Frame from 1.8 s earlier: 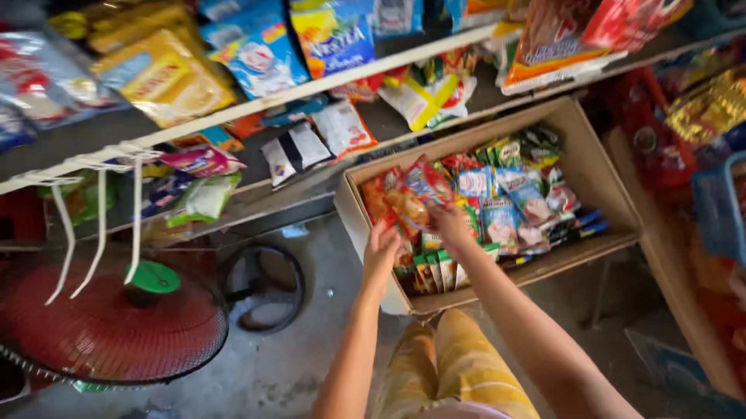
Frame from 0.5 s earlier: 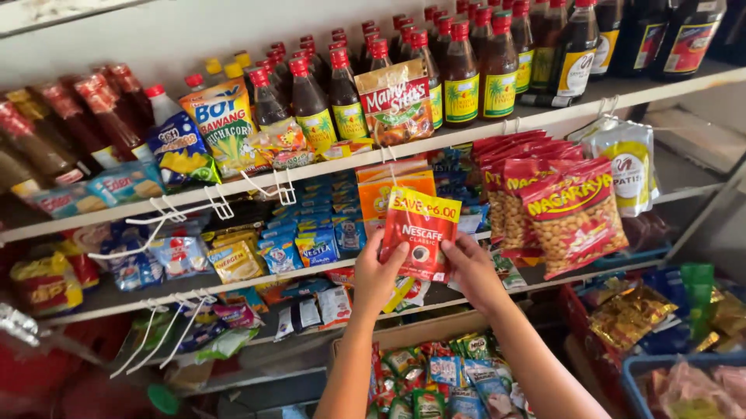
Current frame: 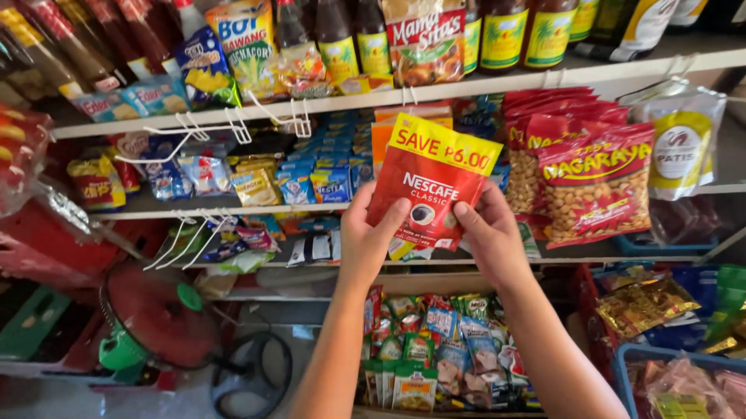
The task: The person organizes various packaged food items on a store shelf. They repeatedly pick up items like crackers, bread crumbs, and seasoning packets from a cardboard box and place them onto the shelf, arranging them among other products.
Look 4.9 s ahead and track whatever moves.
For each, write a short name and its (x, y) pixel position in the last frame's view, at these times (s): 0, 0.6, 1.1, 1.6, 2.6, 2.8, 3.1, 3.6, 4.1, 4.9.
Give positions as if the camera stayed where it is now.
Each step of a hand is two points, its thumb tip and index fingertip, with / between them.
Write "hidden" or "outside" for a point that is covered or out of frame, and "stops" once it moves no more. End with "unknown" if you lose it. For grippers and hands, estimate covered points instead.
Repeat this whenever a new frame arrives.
red Nescafe coffee pouch: (429, 186) (453, 301) (458, 329) (446, 302) stops
orange prawn crackers pack: (385, 142) (385, 142) (385, 142) (385, 142) (421, 171) (424, 169) (425, 193) (433, 217) (467, 307) (483, 304)
left hand: (404, 201)/(395, 183) (423, 285)/(425, 283) (426, 321)/(416, 308) (423, 303)/(420, 293) (396, 201)/(388, 187) (398, 198)/(391, 187) (409, 220)/(408, 204) (397, 239)/(398, 231) (448, 308)/(451, 310) (472, 298)/(472, 291)
right hand: (463, 206)/(461, 188) (451, 291)/(447, 289) (457, 316)/(455, 316) (431, 307)/(425, 302) (454, 193)/(457, 183) (453, 190)/(452, 189) (470, 205)/(464, 194) (462, 239)/(456, 227) (496, 319)/(490, 317) (479, 305)/(477, 292)

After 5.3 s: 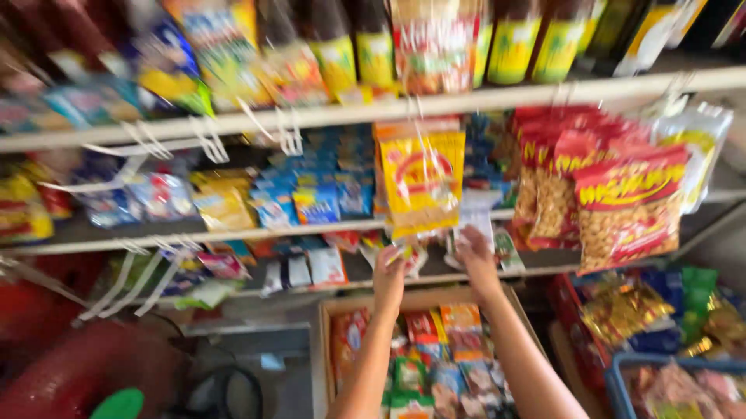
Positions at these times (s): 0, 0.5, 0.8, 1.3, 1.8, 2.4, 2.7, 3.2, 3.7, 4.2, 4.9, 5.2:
yellow crackers pack: (422, 183) (414, 193) (415, 211) (485, 223) (474, 300) (463, 300) (472, 304) stops
brown prawn crackers pack: hidden hidden (389, 176) (389, 176) (389, 176) (389, 176) (389, 176) (389, 176) (415, 220) (446, 212) (476, 280) (468, 336)
left hand: (400, 258)/(394, 246) (401, 237)/(391, 224) (401, 263)/(392, 236) (462, 271)/(457, 231) (471, 300)/(460, 286) (460, 311)/(450, 299) (452, 302)/(442, 294) (375, 227)/(367, 207) (409, 225)/(400, 208) (431, 234)/(423, 193) (466, 292)/(464, 280) (466, 326)/(459, 323)
right hand: (460, 244)/(463, 228) (438, 218)/(434, 217) (451, 230)/(440, 221) (517, 248)/(509, 236) (480, 305)/(483, 296) (466, 307)/(468, 292) (452, 303)/(455, 284) (439, 210)/(452, 185) (443, 211)/(447, 206) (478, 221)/(481, 209) (492, 292)/(492, 281) (487, 328)/(481, 327)

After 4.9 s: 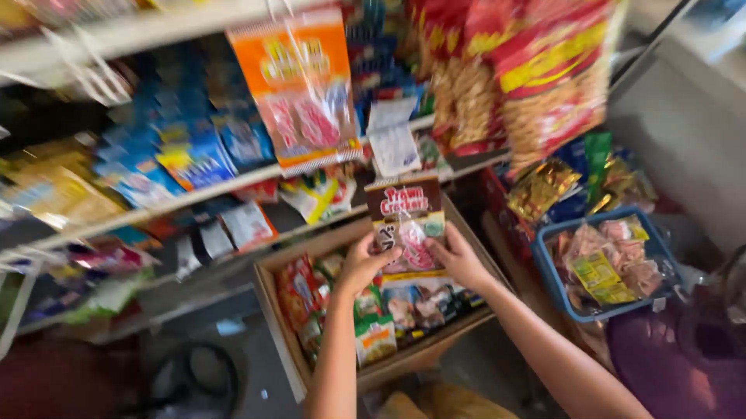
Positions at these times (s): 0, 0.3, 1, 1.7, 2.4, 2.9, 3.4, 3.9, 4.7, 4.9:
brown prawn crackers pack: (408, 227) (413, 277) (411, 240) (411, 240) (411, 240) (411, 240) (411, 240) (411, 240) hidden hidden
orange prawn crackers pack: (300, 91) (300, 91) (300, 91) (300, 91) (314, 127) (358, 157) (418, 207) (415, 278) (418, 237) (419, 250)
left hand: (399, 250)/(395, 234) (408, 274)/(401, 270) (406, 256)/(398, 245) (291, 189)/(263, 178) (299, 184)/(277, 159) (328, 275)/(312, 209) (408, 238)/(407, 216) (412, 285)/(401, 282) (414, 251)/(403, 242) (398, 237)/(385, 227)
right hand: (427, 242)/(425, 229) (429, 267)/(422, 267) (416, 249)/(412, 237) (360, 172)/(366, 148) (351, 141)/(336, 133) (406, 210)/(387, 178) (442, 216)/(434, 203) (431, 278)/(428, 271) (420, 253)/(412, 248) (406, 237)/(400, 236)

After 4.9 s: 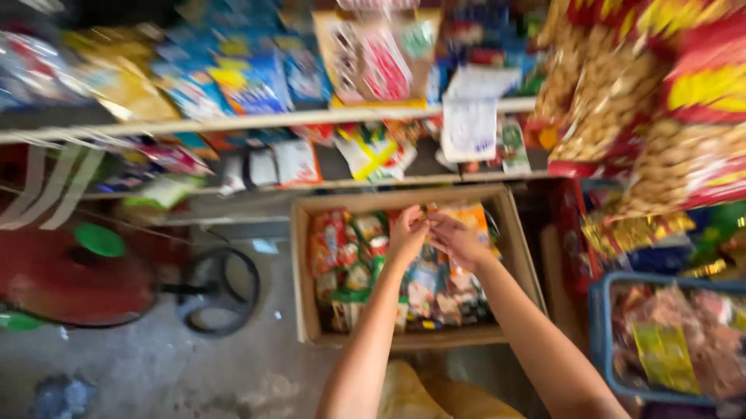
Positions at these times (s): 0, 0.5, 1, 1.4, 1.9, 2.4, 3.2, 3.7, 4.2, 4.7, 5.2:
brown prawn crackers pack: (379, 52) (379, 52) (339, 70) (298, 104) (391, 164) (435, 251) (474, 221) hidden hidden hidden hidden
brown prawn crackers pack: hidden hidden hidden (369, 41) (369, 41) (369, 41) (369, 41) (369, 41) (369, 41) (362, 108) (373, 133)
left hand: (427, 221)/(418, 205) (345, 118)/(314, 91) (326, 138)/(322, 122) (278, 173)/(283, 130) (337, 249)/(355, 175) (434, 265)/(441, 258) (458, 260)/(452, 250) (428, 232)/(423, 219) (329, 130)/(294, 106) (308, 180)/(304, 144) (218, 278)/(232, 224)
right hand: (436, 224)/(430, 220) (395, 113)/(398, 92) (389, 130)/(396, 127) (370, 162)/(375, 146) (438, 242)/(451, 190) (459, 279)/(455, 264) (490, 260)/(492, 249) (431, 238)/(425, 229) (379, 130)/(409, 92) (355, 143)/(361, 125) (324, 238)/(338, 212)

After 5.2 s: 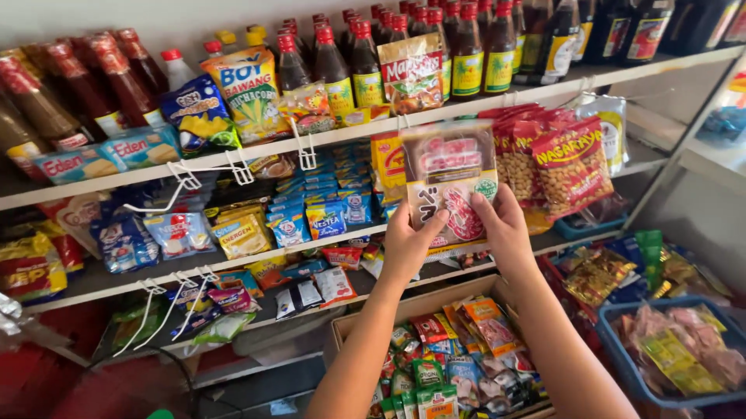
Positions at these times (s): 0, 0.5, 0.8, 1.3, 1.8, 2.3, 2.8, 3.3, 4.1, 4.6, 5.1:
brown prawn crackers pack: (452, 186) (491, 275) (508, 335) (494, 311) (489, 298) (489, 298) (489, 298) (489, 298) (489, 298) (489, 298) hidden
yellow crackers pack: (389, 163) (389, 163) (389, 163) (389, 163) (389, 163) (389, 163) (411, 178) (437, 183) (482, 293) (496, 333) (480, 305)
left hand: (445, 213)/(437, 199) (486, 290)/(479, 279) (499, 320)/(489, 322) (498, 306)/(489, 295) (476, 281)/(469, 274) (396, 204)/(381, 195) (414, 193)/(401, 186) (439, 190)/(424, 177) (474, 272)/(466, 270) (494, 311)/(482, 309) (492, 296)/(487, 290)
right hand: (477, 195)/(474, 191) (508, 267)/(506, 265) (521, 318)/(525, 315) (521, 299)/(518, 293) (479, 288)/(471, 275) (438, 194)/(440, 178) (440, 188)/(436, 184) (468, 186)/(462, 175) (498, 276)/(492, 276) (517, 309)/(514, 307) (516, 294)/(509, 294)

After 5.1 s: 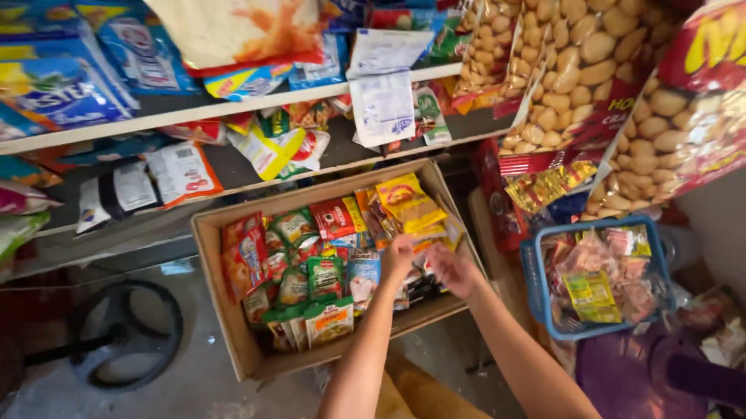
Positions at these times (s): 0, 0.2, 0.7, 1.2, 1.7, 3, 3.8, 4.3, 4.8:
bread crumbs pack: (239, 29) (239, 29) (239, 29) (195, 97) (107, 275) (417, 282) (446, 289) stops
red Nagaraya cracker nuts bag: (676, 128) (676, 128) (676, 128) (676, 128) (676, 128) (676, 128) (676, 128) (693, 197) (501, 250)
left hand: (412, 247)/(409, 235) (407, 254)/(407, 244) (249, 174)/(234, 143) (173, 144)/(147, 120) (86, 346)/(72, 290) (412, 302)/(401, 292) (393, 232)/(390, 213) (619, 295)/(580, 204) (479, 338)/(428, 250)
right hand: (444, 249)/(435, 246) (425, 256)/(417, 250) (351, 153)/(342, 138) (257, 110)/(251, 93) (259, 233)/(254, 201) (446, 297)/(447, 277) (573, 222)/(572, 208) outside (552, 296)/(578, 229)

